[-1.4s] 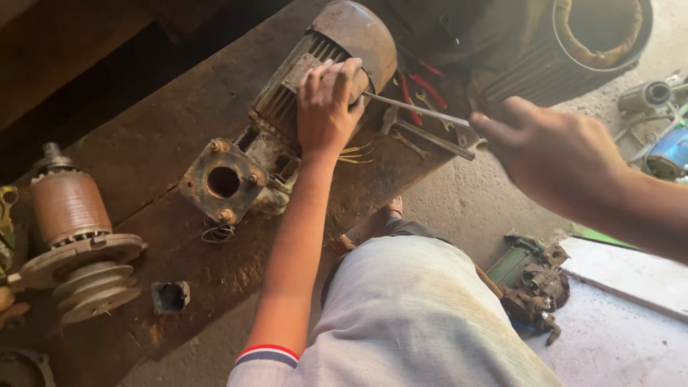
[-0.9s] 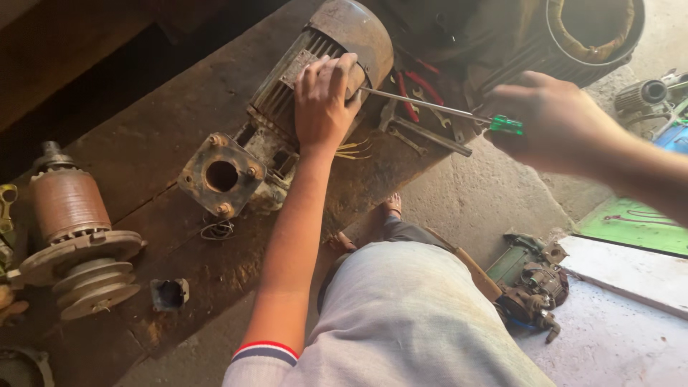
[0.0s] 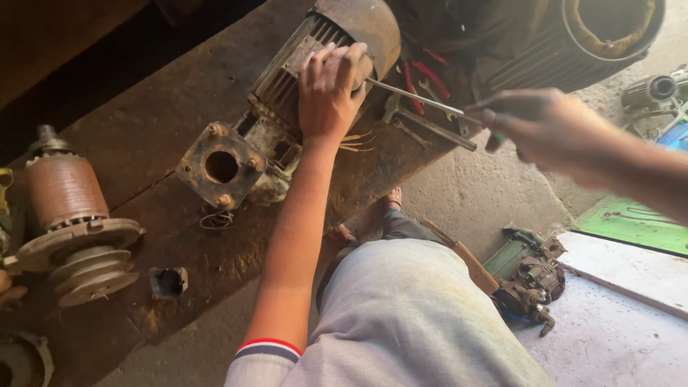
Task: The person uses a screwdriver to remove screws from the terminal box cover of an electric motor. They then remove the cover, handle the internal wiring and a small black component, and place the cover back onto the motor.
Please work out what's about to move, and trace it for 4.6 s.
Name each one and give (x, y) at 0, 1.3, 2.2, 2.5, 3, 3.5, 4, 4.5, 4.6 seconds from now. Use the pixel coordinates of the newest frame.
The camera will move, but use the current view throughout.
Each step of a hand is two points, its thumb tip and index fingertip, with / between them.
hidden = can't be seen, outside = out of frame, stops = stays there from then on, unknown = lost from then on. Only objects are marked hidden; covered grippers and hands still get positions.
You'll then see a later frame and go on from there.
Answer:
green-handled screwdriver: (443, 108) (452, 100) (445, 112) (451, 117) (455, 102) (442, 101) (443, 103) (428, 79) (431, 73)
left hand: (362, 83)/(359, 46) (358, 81)/(356, 46) (363, 84)/(357, 44) (369, 74)/(336, 33) (361, 93)/(333, 62) (340, 99)/(334, 65) (341, 105)/(320, 76) (353, 233)/(347, 223) (326, 260)/(320, 251)
right hand: (504, 136)/(486, 92) (487, 118)/(503, 102) (492, 146)/(468, 118) (493, 145)/(483, 126) (491, 121)/(494, 115) (471, 122)/(474, 117) (476, 122)/(479, 115) (451, 125)/(461, 96) (447, 121)/(456, 92)

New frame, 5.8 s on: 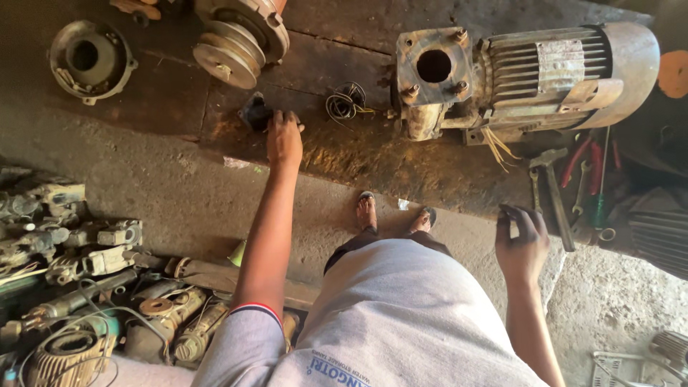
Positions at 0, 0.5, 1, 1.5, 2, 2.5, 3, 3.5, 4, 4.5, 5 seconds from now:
small screw: (301, 127) (304, 128) (424, 189) (470, 197) (580, 252) outside outside (621, 236) (604, 158) (600, 132) (592, 133)
left hand: (301, 126)/(296, 120) (297, 126)/(302, 117) (424, 183)/(428, 187) (463, 190)/(469, 191) (569, 240)/(568, 235) outside outside (618, 241)/(635, 234) (581, 146)/(644, 103) (570, 134)/(642, 101) (569, 132)/(640, 102)
right hand: (504, 214)/(505, 207) (480, 196)/(478, 186) (440, 204)/(439, 193) (481, 210)/(478, 199) (629, 270)/(655, 254) outside (676, 326)/outside (621, 240)/(644, 237) (604, 161)/(616, 156) (601, 134)/(613, 133) (597, 139)/(606, 134)

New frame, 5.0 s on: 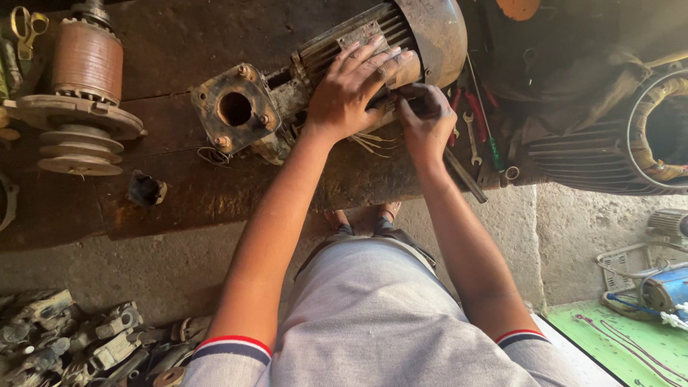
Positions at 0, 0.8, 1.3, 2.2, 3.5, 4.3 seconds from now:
green-handled screwdriver: (484, 113) (484, 113) (484, 113) (484, 113) (476, 111) (443, 177)
left hand: (380, 99)/(401, 57) (387, 101)/(400, 57) (385, 100)/(399, 57) (385, 103)/(396, 57) (391, 103)/(395, 53) (398, 94)/(398, 47)
right hand: (401, 97)/(406, 91) (399, 97)/(403, 89) (399, 95)/(401, 89) (400, 99)/(399, 88) (478, 146)/(487, 139) (466, 240)/(467, 219)

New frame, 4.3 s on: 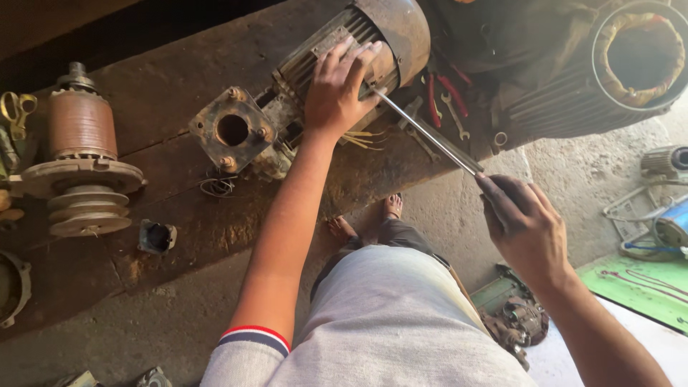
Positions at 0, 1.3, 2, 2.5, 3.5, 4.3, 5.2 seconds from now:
green-handled screwdriver: (446, 148) (439, 128) (443, 113) (448, 115) (446, 115) (434, 107) (444, 114)
right hand: (484, 199)/(479, 178) (487, 173)/(487, 146) (513, 151)/(487, 124) (494, 154)/(502, 133) (488, 154)/(499, 137) (490, 135)/(477, 110) (493, 134)/(480, 123)

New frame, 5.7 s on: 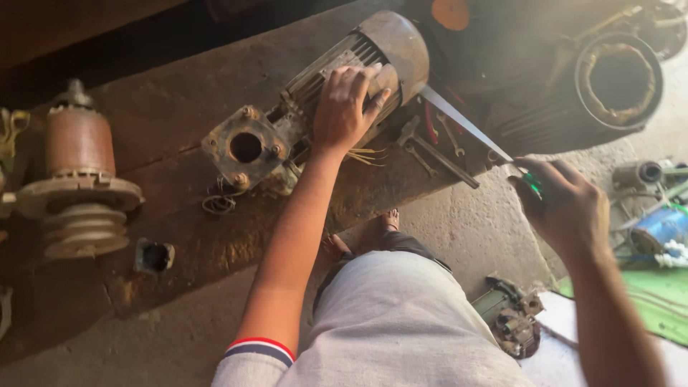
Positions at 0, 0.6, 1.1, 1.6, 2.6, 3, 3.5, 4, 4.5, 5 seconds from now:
green-handled screwdriver: (486, 140) (452, 125) (429, 118) stops
black terminal block with wires: (218, 203) (218, 203) (218, 203) (218, 203) (197, 215) (160, 233) (241, 272) (289, 240) (292, 242) (307, 245)
left hand: (390, 91)/(377, 66) (363, 144)/(354, 123) (341, 175)/(343, 168) (333, 218)/(333, 211) (220, 209)/(169, 214) (165, 221)/(151, 219) (254, 273)/(249, 257) (281, 266)/(273, 258) (259, 250)/(281, 231) (290, 248)/(296, 237)
right hand: (511, 182)/(518, 164) (471, 153)/(474, 136) (448, 150)/(447, 127) (404, 190)/(399, 176) (410, 205)/(406, 191) (390, 213)/(389, 202) (314, 244)/(306, 229) (307, 235)/(302, 221) (311, 238)/(302, 224) (331, 233)/(317, 223)

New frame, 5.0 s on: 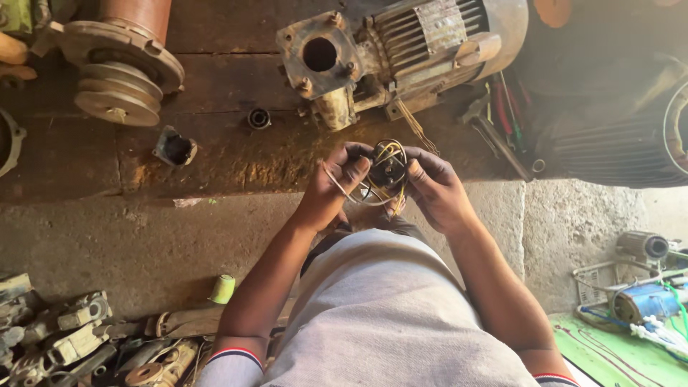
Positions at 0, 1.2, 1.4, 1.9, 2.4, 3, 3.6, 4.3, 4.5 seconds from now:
black terminal block with wires: (388, 166) (422, 153) (458, 134) (418, 154) (397, 132) (388, 132) (357, 116) (409, 159) (425, 151)
left hand: (367, 164)/(373, 157) (394, 172)/(402, 167) (393, 211)/(401, 202) (402, 151)/(405, 145) (381, 132)/(406, 119) (369, 129)/(393, 112) (340, 116)/(359, 99) (405, 149)/(395, 135) (396, 166)/(386, 155)
right hand: (413, 165)/(397, 152) (434, 148)/(435, 135) (468, 124)/(471, 120) (436, 150)/(441, 139) (424, 191)/(418, 180) (417, 200)/(427, 183) (434, 201)/(429, 201) (412, 173)/(415, 162) (432, 162)/(433, 157)

